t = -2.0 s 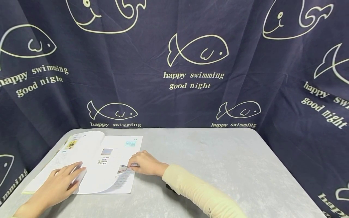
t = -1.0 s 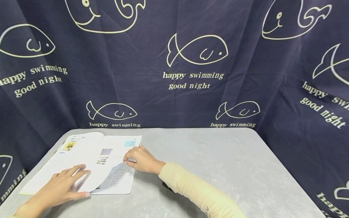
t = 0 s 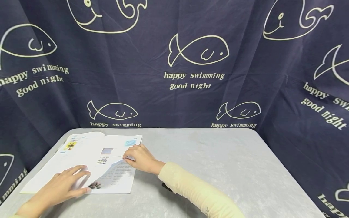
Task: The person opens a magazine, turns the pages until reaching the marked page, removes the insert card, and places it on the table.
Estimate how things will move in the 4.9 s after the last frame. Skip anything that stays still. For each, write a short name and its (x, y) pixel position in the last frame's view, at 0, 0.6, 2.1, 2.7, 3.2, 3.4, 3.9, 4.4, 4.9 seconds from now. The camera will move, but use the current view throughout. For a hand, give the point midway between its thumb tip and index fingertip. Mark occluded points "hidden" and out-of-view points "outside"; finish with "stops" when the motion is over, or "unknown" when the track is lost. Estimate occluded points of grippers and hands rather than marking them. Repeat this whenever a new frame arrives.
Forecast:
left hand: (91, 183) (89, 179) (84, 167) (87, 169) (88, 171) stops
right hand: (126, 160) (128, 157) (129, 167) (131, 173) (132, 175) stops

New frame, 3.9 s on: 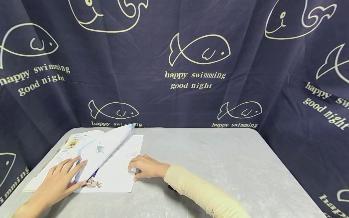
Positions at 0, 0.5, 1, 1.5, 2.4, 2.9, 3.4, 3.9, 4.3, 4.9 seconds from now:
left hand: (89, 173) (90, 171) (90, 171) (87, 171) (87, 173) (84, 177) (85, 178) (89, 180) (91, 183) (92, 182)
right hand: (134, 178) (134, 178) (134, 176) (134, 175) (133, 173) (132, 170) (130, 168) (128, 165) (126, 162) (125, 161)

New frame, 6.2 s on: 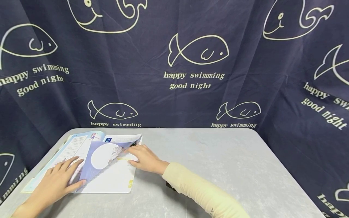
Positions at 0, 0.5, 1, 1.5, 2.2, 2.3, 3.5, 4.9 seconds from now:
left hand: (87, 172) (81, 167) (84, 167) (85, 169) (88, 172) (88, 173) (84, 172) (83, 176)
right hand: (129, 158) (130, 167) (132, 173) stops

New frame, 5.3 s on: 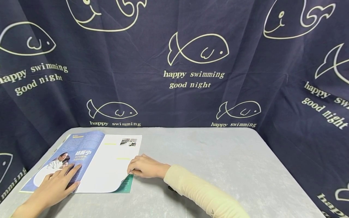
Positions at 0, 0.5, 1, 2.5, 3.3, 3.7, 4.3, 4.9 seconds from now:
right hand: (132, 175) (132, 176) (132, 174) (127, 165) (125, 164) (126, 164) (128, 158) (129, 159)

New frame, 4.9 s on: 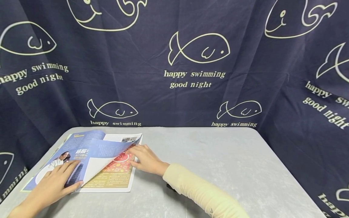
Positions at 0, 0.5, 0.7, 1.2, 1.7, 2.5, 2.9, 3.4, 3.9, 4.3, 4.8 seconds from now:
right hand: (130, 159) (131, 158) (133, 158) (134, 154) (135, 150) (132, 152) (131, 153) stops

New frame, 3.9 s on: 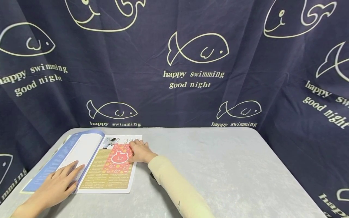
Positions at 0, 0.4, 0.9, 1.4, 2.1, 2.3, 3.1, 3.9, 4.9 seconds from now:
red card with bear picture: (119, 158) (119, 158) (119, 158) (119, 157) (119, 156) (119, 156) (119, 155) (123, 153) (139, 153)
left hand: (83, 176) (87, 177) stops
right hand: (131, 155) (131, 154) (130, 155) (131, 151) (131, 151) (131, 150) (131, 149) (135, 146) (152, 147)

